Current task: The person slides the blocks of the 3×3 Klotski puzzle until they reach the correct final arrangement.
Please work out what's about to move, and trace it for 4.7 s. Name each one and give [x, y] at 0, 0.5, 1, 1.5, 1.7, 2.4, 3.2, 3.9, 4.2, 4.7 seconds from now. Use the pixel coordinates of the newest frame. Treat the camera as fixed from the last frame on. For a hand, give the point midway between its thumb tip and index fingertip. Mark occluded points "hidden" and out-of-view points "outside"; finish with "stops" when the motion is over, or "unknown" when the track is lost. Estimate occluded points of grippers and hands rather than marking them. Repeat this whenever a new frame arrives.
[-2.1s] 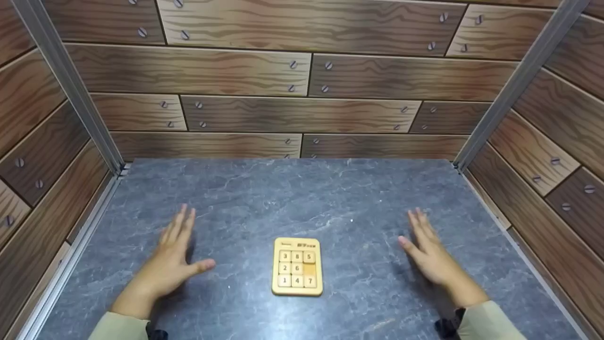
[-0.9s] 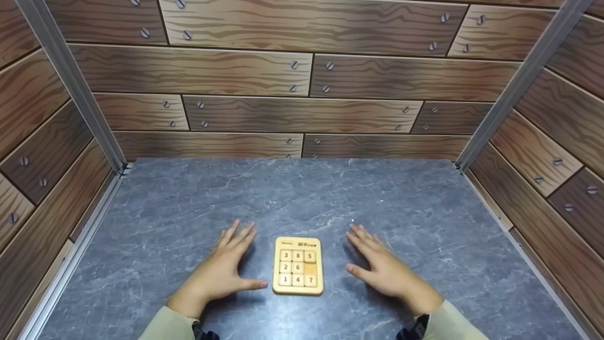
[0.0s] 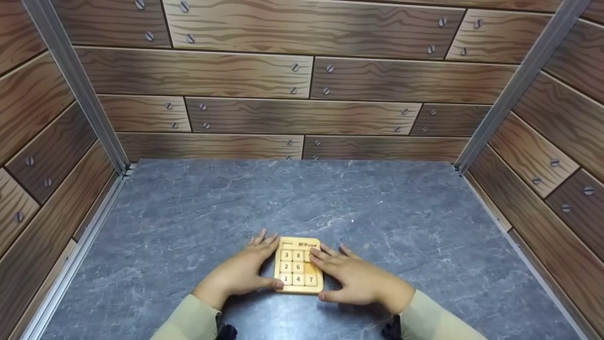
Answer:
wooden number 6 tile: [298, 267] [298, 267] [298, 267] [298, 267] [298, 267] [298, 267] [299, 266] [298, 256] stops
right hand: [321, 275] [322, 275] [323, 283] [318, 272] [308, 270] [318, 272] [307, 287] [309, 275] [316, 272] [319, 284]

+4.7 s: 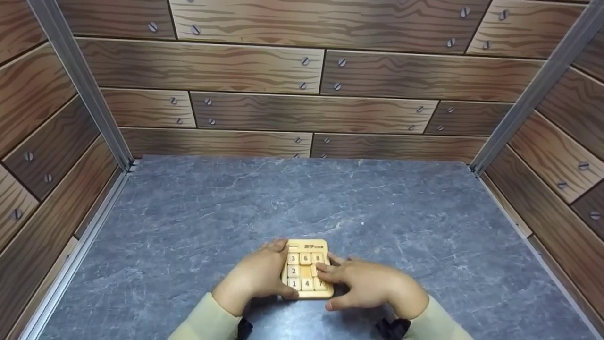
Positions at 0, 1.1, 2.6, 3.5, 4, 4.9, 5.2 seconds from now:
wooden number 1 tile: [293, 283] [293, 283] [293, 283] [297, 285] [308, 283] stops
wooden number 2 tile: [293, 271] [293, 271] [293, 271] [293, 271] [293, 271] [294, 275] [296, 283]
wooden number 4 tile: [307, 283] [307, 283] [319, 283] hidden hidden hidden hidden
wooden number 7 tile: [320, 283] [319, 283] [319, 270] hidden hidden hidden hidden
right hand: [326, 290] [329, 308] [330, 304] [313, 301] [318, 296] [309, 293] [313, 299]

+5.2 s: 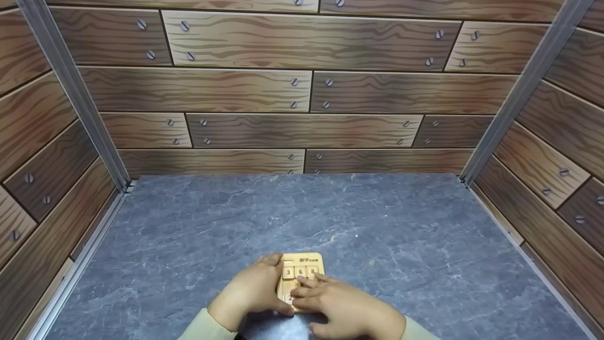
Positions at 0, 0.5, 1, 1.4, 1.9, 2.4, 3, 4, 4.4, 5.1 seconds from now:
wooden number 3 tile: [288, 273] [288, 273] [289, 276] [291, 285] stops
right hand: [308, 313] [301, 290] [301, 295] [303, 306] [311, 286] [310, 291] [307, 287] [319, 292] [317, 293] [326, 303]

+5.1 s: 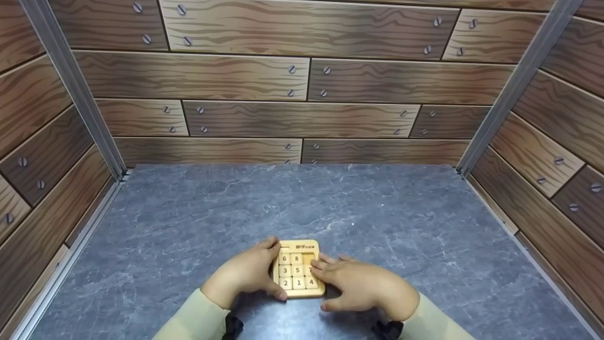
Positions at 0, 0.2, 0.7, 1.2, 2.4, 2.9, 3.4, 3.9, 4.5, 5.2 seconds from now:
wooden number 1 tile: [298, 282] [298, 282] [298, 282] [298, 282] [298, 282] [298, 282] [299, 284] [302, 283] [311, 283] hidden
wooden number 7 tile: [310, 270] [310, 269] [309, 265] [308, 258] stops
right hand: [321, 289] [321, 291] [320, 284] [318, 275] [320, 301] [319, 291] [311, 299] [310, 301] [318, 300] [302, 304]

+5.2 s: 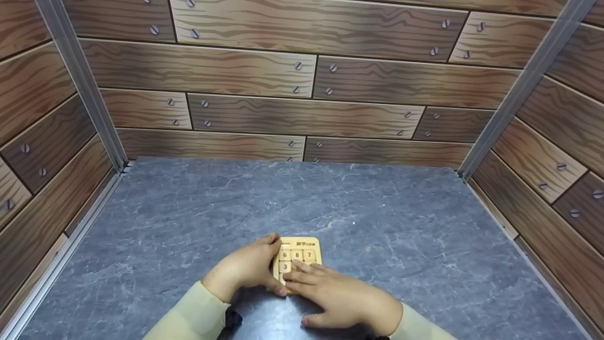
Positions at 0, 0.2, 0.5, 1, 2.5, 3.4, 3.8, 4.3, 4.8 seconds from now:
wooden number 2 tile: [286, 280] [291, 279] [298, 279] stops
wooden number 6 tile: [285, 255] [285, 255] [285, 255] [285, 255] [285, 257] [287, 267] stops
right hand: [301, 301] [305, 299] [310, 298] [306, 289] [294, 275] [297, 282] [301, 272] [301, 274] [298, 277]

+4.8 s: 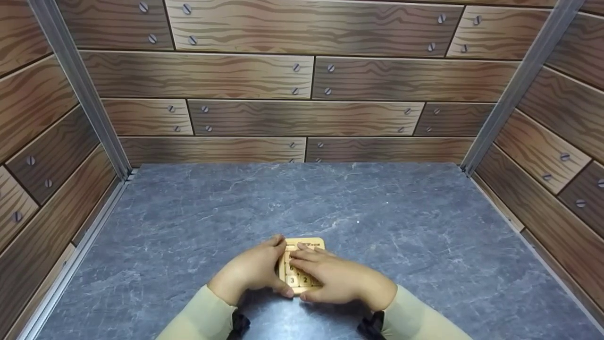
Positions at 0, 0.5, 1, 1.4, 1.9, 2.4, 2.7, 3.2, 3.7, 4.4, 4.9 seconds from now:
wooden number 4 tile: hidden hidden hidden hidden hidden [316, 268] [315, 268] [314, 257] stops
right hand: [304, 277] [322, 263] [321, 265] [315, 265] [314, 264] [324, 286] [323, 285] [323, 276] [326, 291] [328, 296] [327, 291]

